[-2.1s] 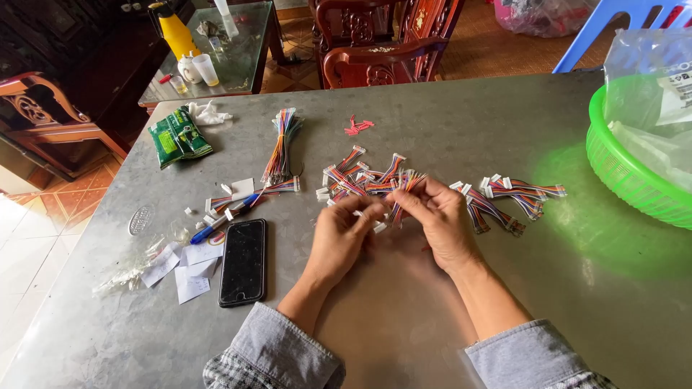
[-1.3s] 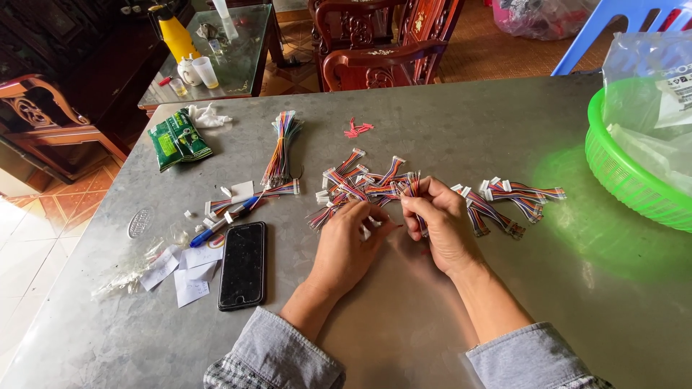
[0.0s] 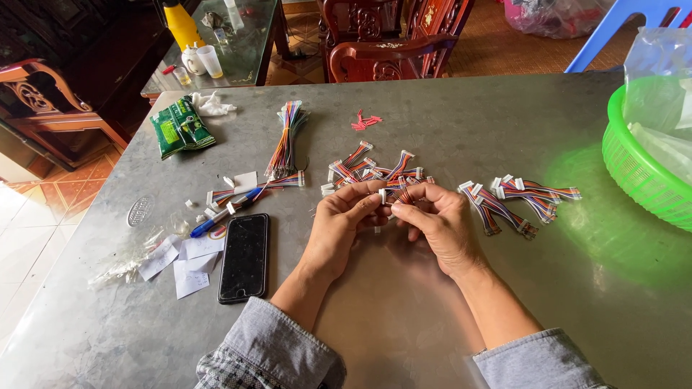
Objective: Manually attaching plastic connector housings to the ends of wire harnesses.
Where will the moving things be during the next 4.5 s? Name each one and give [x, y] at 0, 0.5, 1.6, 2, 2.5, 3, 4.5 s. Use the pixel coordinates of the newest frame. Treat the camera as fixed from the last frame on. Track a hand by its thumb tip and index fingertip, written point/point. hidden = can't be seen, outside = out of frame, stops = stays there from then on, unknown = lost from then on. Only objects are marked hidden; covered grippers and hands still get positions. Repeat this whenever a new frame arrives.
left hand: [381, 197]/[383, 185] [385, 199]/[387, 192] [389, 196]/[390, 199] [390, 203]/[394, 200] [389, 212]/[395, 191] [384, 212]/[391, 194] [390, 213]/[395, 194]
right hand: [389, 206]/[395, 204] [390, 210]/[397, 209] [396, 208]/[398, 208] [399, 207]/[406, 205] [400, 213]/[406, 210] [389, 218]/[394, 213] [399, 213]/[407, 211]

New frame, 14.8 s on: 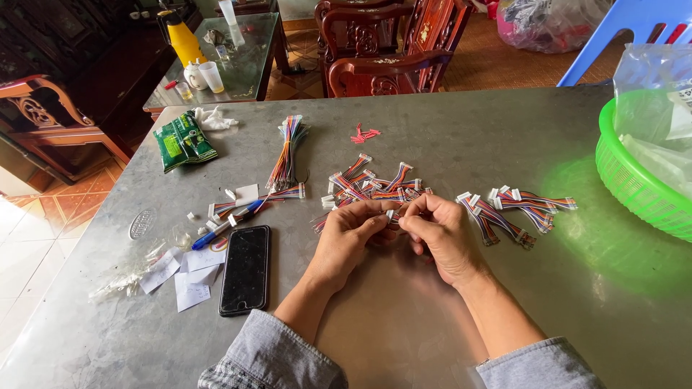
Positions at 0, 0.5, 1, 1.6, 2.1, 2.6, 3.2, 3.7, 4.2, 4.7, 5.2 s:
multicolored wire harness: [401, 214] [400, 213] [463, 205] [499, 227] [493, 222] stops
white connector housing: [390, 215] [391, 215] [430, 196] [454, 200] [473, 204] stops
multicolored wire harness: hidden hidden [424, 210] [420, 206] [414, 192] [397, 198] [413, 207] [399, 201] [399, 209] [409, 208] [408, 209]
left hand: [390, 218]/[398, 205] [388, 217]/[396, 204] [369, 197]/[374, 189] [347, 188]/[368, 203] [367, 199]/[376, 208] [397, 226]/[397, 211] [406, 236]/[391, 211] [385, 226]/[389, 228] [378, 234]/[385, 234] [401, 238]/[403, 243] [395, 240]/[397, 244]
right hand: [402, 224]/[406, 225] [399, 221]/[404, 222] [436, 200]/[442, 197] [430, 220]/[432, 207] [420, 208]/[416, 193] [405, 204]/[404, 198] [396, 203]/[403, 212] [385, 210]/[390, 217] [389, 210]/[395, 217] [397, 205]/[401, 213] [397, 204]/[404, 205]

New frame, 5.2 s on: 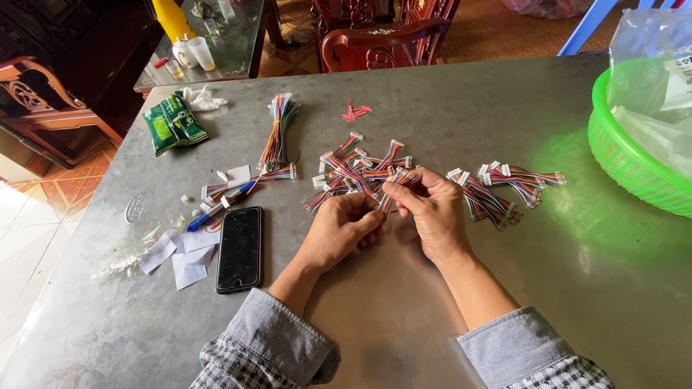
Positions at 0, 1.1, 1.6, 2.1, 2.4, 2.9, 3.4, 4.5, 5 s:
multicolored wire harness: [395, 188] [398, 185] [411, 186] [408, 181] [419, 173] [402, 183] [392, 183] [389, 186] [395, 183]
white connector housing: hidden hidden [368, 216] [365, 212] [369, 203] [376, 188] [369, 184] [371, 188] [379, 192]
left hand: [382, 219]/[384, 222] [379, 205]/[381, 203] [379, 224]/[358, 215] [383, 215]/[375, 211] [408, 242]/[409, 233] [373, 189]/[373, 185] [366, 185]/[372, 174] [370, 186]/[375, 182] [376, 191]/[380, 189]
right hand: [384, 183]/[391, 184] [381, 180]/[382, 184] [397, 174]/[400, 175] [395, 177]/[402, 180] [410, 178]/[412, 178] [383, 191]/[391, 191] [378, 198]/[384, 193] [381, 195]/[385, 199] [384, 194]/[391, 194]

